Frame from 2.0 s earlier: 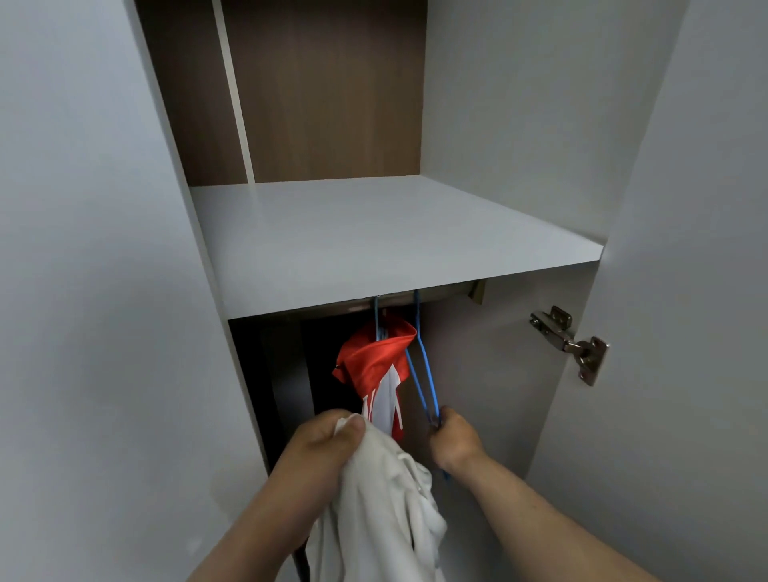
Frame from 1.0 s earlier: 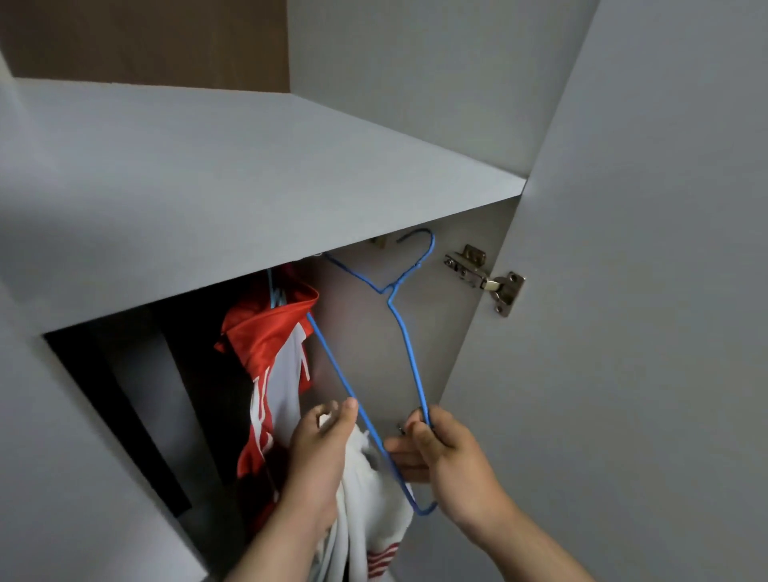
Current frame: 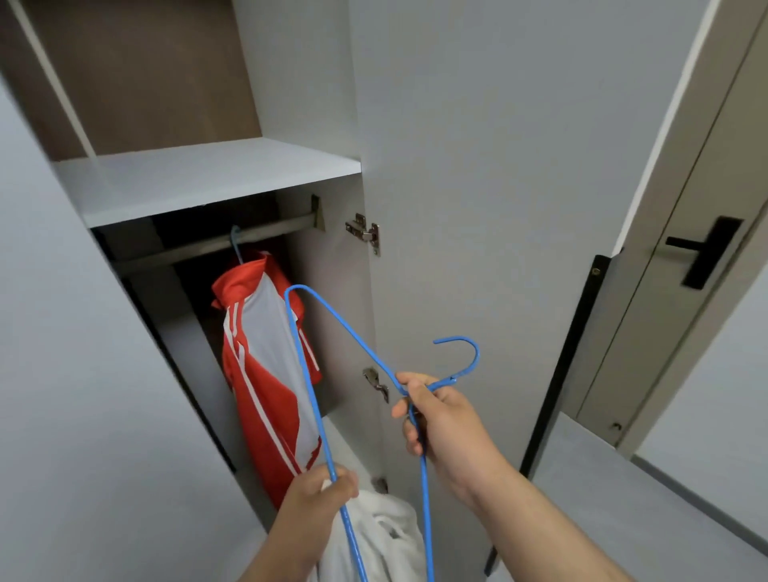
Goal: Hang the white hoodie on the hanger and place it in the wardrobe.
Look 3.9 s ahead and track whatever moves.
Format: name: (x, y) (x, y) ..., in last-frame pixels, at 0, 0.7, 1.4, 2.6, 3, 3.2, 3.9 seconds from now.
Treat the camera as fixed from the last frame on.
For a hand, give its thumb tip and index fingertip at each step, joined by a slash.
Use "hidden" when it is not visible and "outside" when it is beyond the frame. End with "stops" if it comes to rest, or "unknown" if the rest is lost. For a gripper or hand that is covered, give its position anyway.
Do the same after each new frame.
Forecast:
white zip hoodie: (378, 538) outside outside outside hidden hidden hidden
blue wire hanger: (372, 414) (397, 513) outside hidden outside outside hidden
left hand: (352, 477)/(357, 493) (368, 510)/(380, 515) outside outside/(588, 552) outside outside outside
right hand: (409, 381)/(392, 379) (384, 546)/(368, 538) outside unknown

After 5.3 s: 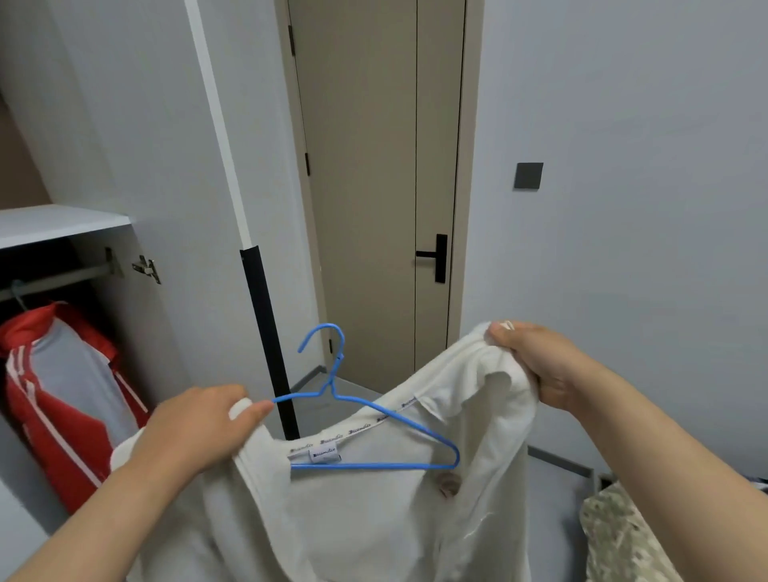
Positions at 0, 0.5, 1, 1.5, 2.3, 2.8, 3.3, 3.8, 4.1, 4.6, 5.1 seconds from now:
white zip hoodie: (354, 504) (368, 496) (361, 503) (364, 497) (381, 495) (384, 486) (384, 489) (382, 501) (389, 504) (376, 488) (379, 488)
blue wire hanger: (334, 408) (374, 372) (369, 402) (384, 443) (390, 392) (389, 361) (397, 361) (394, 390) (381, 382) (367, 356) (391, 374)
left hand: (267, 396)/(231, 420) (306, 367)/(278, 389) (230, 338)/(236, 338) (246, 338)/(252, 336) (238, 345)/(243, 333) (278, 371)/(290, 345) (238, 370)/(247, 376) (222, 350)/(225, 377) (321, 419)/(308, 421) (298, 367)/(292, 375) (325, 387)/(317, 398)
right hand: (487, 329)/(479, 341) (421, 380)/(430, 375) (419, 401)/(439, 449) (433, 447)/(477, 467) (479, 423)/(488, 424) (467, 405)/(479, 409) (469, 405)/(476, 408) (473, 415)/(497, 416) (459, 397)/(460, 402) (480, 369)/(501, 383) (468, 320)/(458, 334)

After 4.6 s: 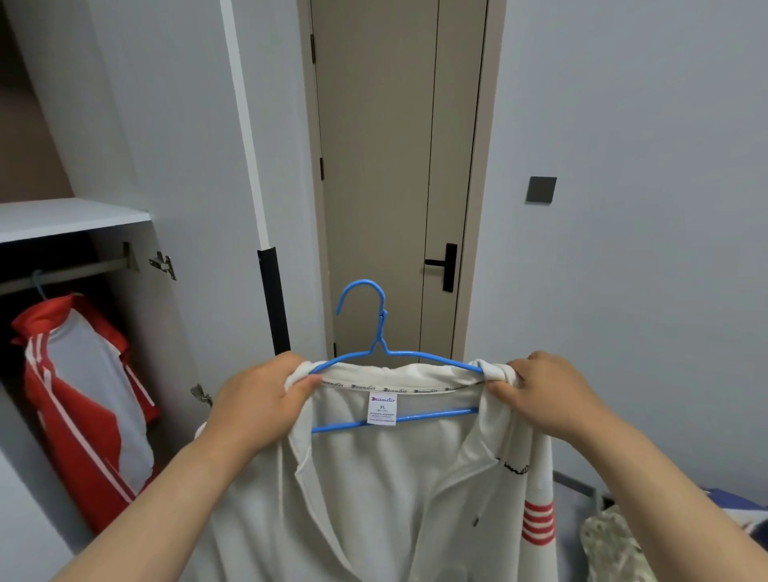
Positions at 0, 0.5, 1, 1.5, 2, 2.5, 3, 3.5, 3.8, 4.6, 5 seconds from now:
white zip hoodie: (384, 492) (386, 492) (382, 494) (395, 497) (456, 529) outside outside outside hidden outside outside
blue wire hanger: (379, 360) (403, 379) (381, 362) (375, 364) (460, 390) outside outside hidden hidden hidden hidden
left hand: (312, 367)/(305, 375) (337, 389)/(330, 400) (321, 376)/(312, 378) (341, 361)/(335, 361) (446, 384)/(439, 376) (606, 433)/(587, 449) outside unknown
right hand: (491, 379)/(512, 394) (482, 329)/(471, 342) (488, 382)/(487, 398) (496, 395)/(496, 410) (560, 440)/(595, 476) outside unknown

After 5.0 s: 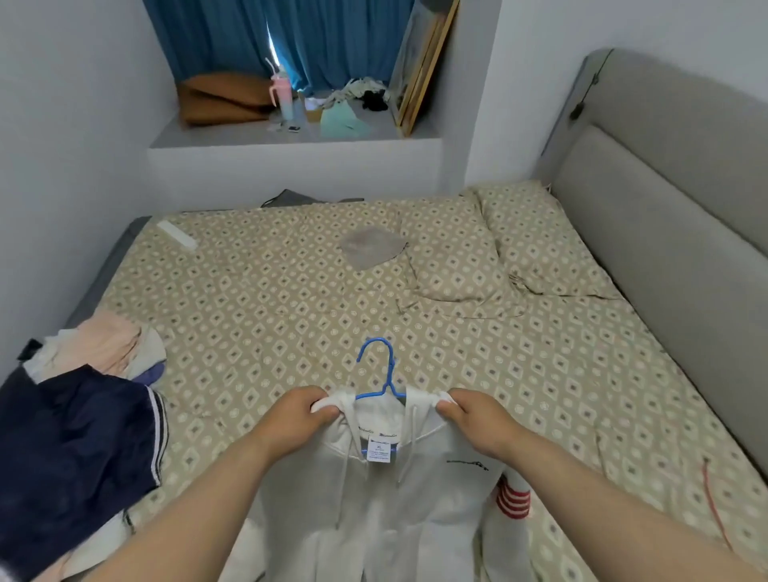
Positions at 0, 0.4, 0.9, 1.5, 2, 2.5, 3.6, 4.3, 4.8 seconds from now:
white zip hoodie: (384, 510) (384, 479) (384, 458) (387, 444) (378, 455) (378, 471) stops
blue wire hanger: (388, 394) (380, 375) (380, 354) (382, 334) (383, 337) stops
left hand: (333, 410)/(325, 420) (341, 388)/(334, 399) (355, 359)/(344, 369) (360, 338)/(350, 347) (360, 338)/(349, 346) (375, 490)/(360, 468) (363, 521)/(346, 490) outside/(337, 559) outside/(337, 556)
right hand: (438, 399)/(457, 418) (420, 381)/(434, 394) (405, 357)/(419, 368) (406, 337)/(420, 345) (410, 354)/(416, 341) (410, 489)/(413, 461) outside outside (382, 571)/(386, 581)

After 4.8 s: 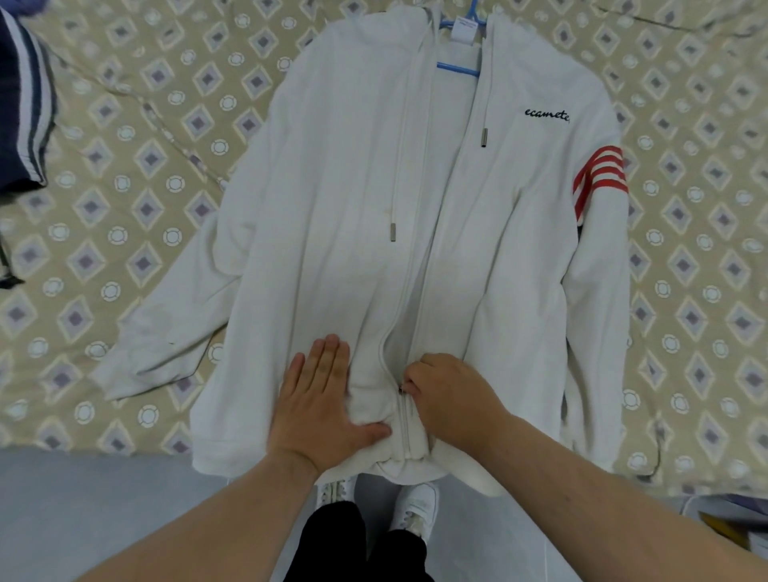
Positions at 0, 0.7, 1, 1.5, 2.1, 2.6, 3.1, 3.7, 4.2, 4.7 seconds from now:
white zip hoodie: (414, 258) (417, 267) (416, 274) (423, 278) (420, 268) (421, 263) (419, 251) (424, 252) (421, 250) (429, 230)
left hand: (390, 426)/(339, 342) (390, 422)/(341, 351) (388, 430)/(341, 349) (419, 278)/(378, 219) (414, 207)/(399, 165) (414, 234)/(382, 194) (427, 251)/(378, 208) (427, 255)/(382, 210) (430, 242)/(389, 208) (453, 107)/(429, 75)
right hand: (411, 375)/(414, 389) (446, 236)/(447, 253) (450, 233)/(451, 239) (449, 227)/(448, 236) (446, 230)/(446, 238) (445, 228)/(448, 238) (446, 217)/(452, 217) (469, 102)/(478, 105) (483, 102)/(486, 120) (484, 105)/(488, 116)

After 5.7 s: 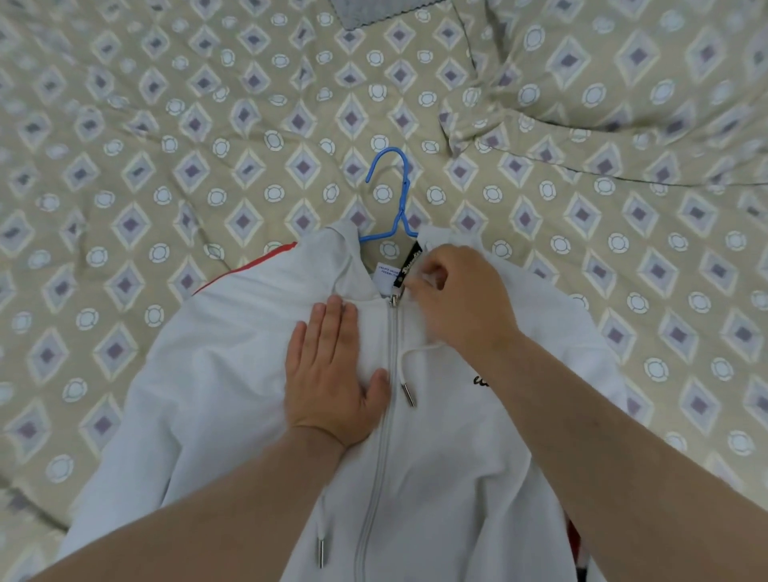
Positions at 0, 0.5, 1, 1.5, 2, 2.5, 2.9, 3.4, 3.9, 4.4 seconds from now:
white zip hoodie: (384, 450) (380, 450) (379, 454) (381, 455) (385, 445) (379, 482) outside hidden hidden hidden
blue wire hanger: (400, 228) (400, 228) (400, 228) (400, 228) (401, 236) (407, 270) (260, 580) hidden hidden hidden
left hand: (378, 366)/(344, 306) (376, 364)/(344, 308) (375, 363)/(344, 309) (375, 364)/(343, 309) (375, 365)/(345, 309) (362, 384)/(330, 323) outside/(168, 400) unknown
right hand: (409, 276)/(425, 278) (432, 342)/(439, 371) (422, 443)/(417, 468) (471, 250)/(486, 260) (440, 263)/(461, 259) (485, 333)/(483, 320) outside unknown

